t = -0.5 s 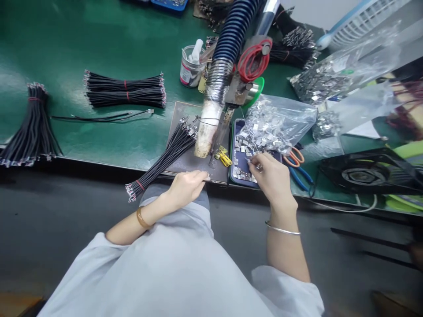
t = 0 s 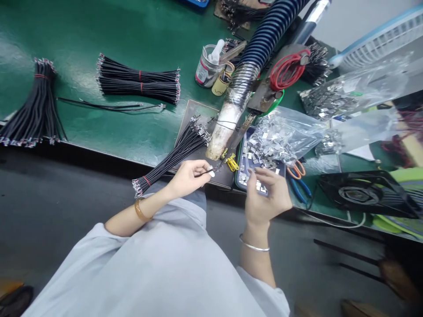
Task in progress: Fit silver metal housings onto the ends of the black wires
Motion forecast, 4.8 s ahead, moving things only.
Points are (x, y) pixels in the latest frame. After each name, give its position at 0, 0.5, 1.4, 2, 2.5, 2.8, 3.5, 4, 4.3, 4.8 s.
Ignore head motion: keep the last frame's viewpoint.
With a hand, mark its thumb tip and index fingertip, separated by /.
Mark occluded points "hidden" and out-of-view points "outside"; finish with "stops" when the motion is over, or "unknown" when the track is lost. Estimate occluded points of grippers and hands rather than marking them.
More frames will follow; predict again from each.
few loose black wires: (201, 173) (205, 176) (211, 171) (206, 170) (208, 167) (208, 166) (208, 167) (207, 173) (207, 168) (209, 179)
silver metal housing: (252, 170) (218, 173) (237, 174) (227, 172) (224, 169) (224, 168) (224, 169) (224, 172) (224, 168) (221, 178)
strand of solder wire: hidden hidden (250, 147) (240, 149) (243, 146) (242, 145) (243, 146) (238, 150) (236, 150) hidden
left hand: (215, 175)/(209, 178) (217, 179)/(214, 182) (227, 178)/(216, 176) (224, 174)/(216, 178) (222, 170)/(218, 173) (220, 167)/(215, 173) (220, 171)/(220, 174) (218, 175)/(221, 178) (219, 170)/(222, 172) (216, 179)/(221, 182)
right hand: (251, 172)/(250, 178) (217, 177)/(216, 177) (239, 182)/(237, 181) (228, 180)/(230, 182) (224, 177)/(224, 181) (224, 175)/(224, 178) (224, 175)/(225, 180) (227, 174)/(227, 177) (223, 171)/(223, 175) (229, 171)/(232, 177)

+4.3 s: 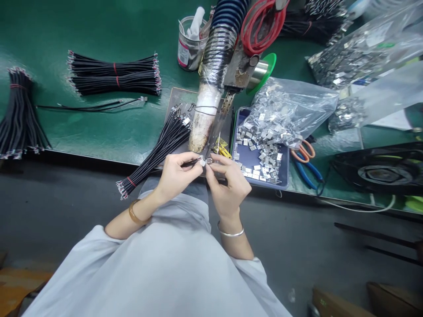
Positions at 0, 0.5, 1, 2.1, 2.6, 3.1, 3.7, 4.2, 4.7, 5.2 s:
few loose black wires: (190, 163) (194, 174) (189, 167) (190, 162) (191, 162) (191, 177) (183, 162) (189, 168) (191, 170) (189, 174)
silver metal housing: (208, 161) (206, 172) (201, 168) (203, 162) (204, 163) (207, 171) (194, 167) (201, 168) (203, 173) (200, 174)
silver metal housing: hidden hidden hidden hidden hidden hidden (249, 153) (211, 166) (207, 166) (206, 172)
strand of solder wire: (219, 139) hidden hidden (224, 131) (225, 133) (260, 130) (242, 131) (227, 132) (223, 134) (220, 133)
left hand: (202, 164)/(208, 165) (201, 174)/(207, 177) (204, 168)/(202, 176) (205, 163)/(205, 167) (205, 164)/(205, 170) (198, 176)/(202, 182) (202, 170)/(196, 164) (207, 171)/(202, 171) (206, 173)/(205, 177) (205, 172)/(201, 182)
right hand: (208, 165)/(206, 169) (215, 163)/(218, 170) (225, 170)/(222, 169) (208, 164)/(207, 169) (209, 166)/(207, 172) (278, 164)/(280, 164) (249, 154)/(256, 158) (215, 169)/(211, 173) (209, 170)/(206, 173) (205, 170)/(206, 176)

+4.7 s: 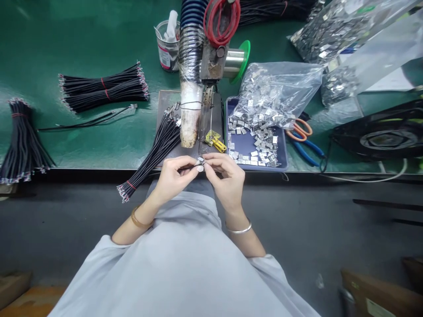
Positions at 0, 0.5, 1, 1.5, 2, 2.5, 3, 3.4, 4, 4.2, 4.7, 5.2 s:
few loose black wires: (188, 167) (186, 171) (185, 172) (184, 171) (184, 169) (185, 168) (183, 164) stops
silver metal housing: (200, 168) (197, 169) (196, 171) (194, 169) (196, 169) (196, 167) (194, 162) (194, 162) (194, 156) (195, 158) stops
left hand: (202, 167)/(202, 171) (200, 167)/(198, 177) (203, 168)/(196, 182) (201, 167)/(195, 179) (203, 168)/(198, 170) (203, 167)/(198, 169) (202, 163)/(198, 165) (201, 162)/(198, 166) (199, 156)/(197, 162) (203, 159)/(198, 163) (198, 161)/(199, 163) (197, 162)/(200, 166)

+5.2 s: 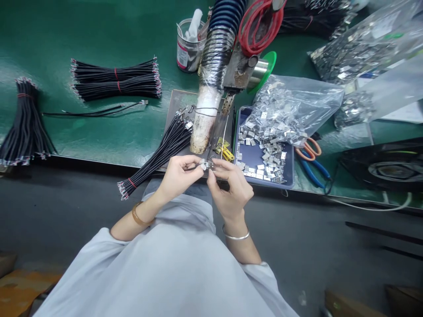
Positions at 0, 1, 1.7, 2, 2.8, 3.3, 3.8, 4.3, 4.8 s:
bundle of black wires with red band: (159, 156) (159, 156) (159, 156) (159, 156) (159, 156) (159, 156) (159, 156) (137, 184) (134, 181)
few loose black wires: (192, 166) (191, 169) (191, 166) (191, 165) (190, 164) (197, 184) hidden hidden hidden
silver metal housing: (210, 165) (204, 167) (205, 163) (205, 163) (204, 163) (213, 182) hidden hidden hidden
left hand: (205, 168)/(206, 173) (209, 170)/(208, 172) (206, 166)/(207, 168) (204, 165)/(207, 168) (205, 167)/(206, 170) (204, 185)/(207, 189) (162, 207)/(168, 206) (130, 200)/(100, 182) (141, 217)/(139, 209)
right hand: (209, 169)/(209, 175) (217, 172)/(216, 174) (211, 167)/(210, 173) (211, 166)/(208, 171) (210, 168)/(211, 176) (232, 175)/(237, 169) (150, 198)/(140, 181) (114, 204)/(103, 200) outside/(71, 141)

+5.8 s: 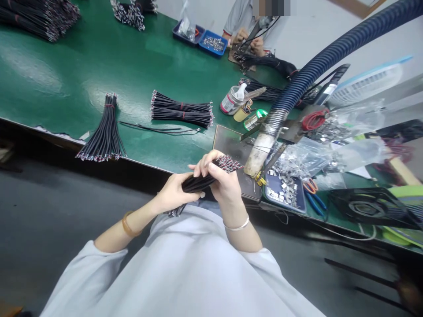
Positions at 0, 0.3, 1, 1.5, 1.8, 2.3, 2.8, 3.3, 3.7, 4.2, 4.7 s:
bundle of black wires with red band: (200, 182) (188, 183) (182, 182) (182, 183) (187, 185) (187, 184) (181, 179) (179, 180) (174, 182) (170, 181) (170, 181)
left hand: (203, 195)/(200, 189) (192, 190)/(194, 182) (201, 176)/(192, 172) (196, 181)/(194, 168) (197, 191)/(195, 182) (202, 190)/(193, 186) (189, 181)/(191, 173) (192, 176)/(194, 165) (185, 178)/(189, 166) (181, 175)/(187, 161) (180, 176)/(188, 161)
right hand: (207, 163)/(208, 167) (180, 172)/(187, 175) (207, 153)/(209, 151) (195, 164)/(193, 169) (180, 174)/(181, 166) (219, 151)/(193, 148) (200, 165)/(198, 169) (202, 168)/(199, 171) (198, 169)/(195, 172) (195, 167)/(193, 169) (195, 168)/(196, 173)

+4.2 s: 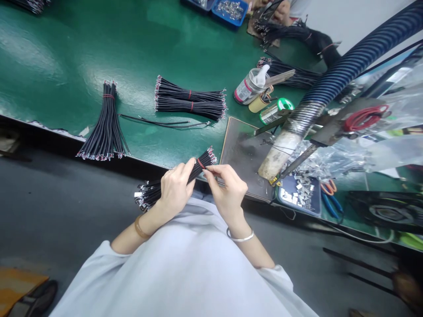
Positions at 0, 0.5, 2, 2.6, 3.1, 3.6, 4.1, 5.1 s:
bundle of black wires with red band: (176, 180) (177, 180) (158, 183) (164, 190) (199, 174) (195, 180) (201, 182) (243, 195)
left hand: (189, 174)/(194, 159) (187, 175)/(195, 159) (183, 174)/(172, 182) (171, 156)/(176, 177) (200, 196)/(187, 190) (195, 192)/(187, 190) (193, 196)/(197, 187) (204, 201)/(207, 198)
right hand: (205, 170)/(202, 172) (204, 169)/(205, 175) (196, 166)/(193, 175) (177, 170)/(181, 166) (206, 144)/(207, 159) (194, 167)/(199, 171) (192, 196)/(190, 182) (266, 185)/(252, 197)

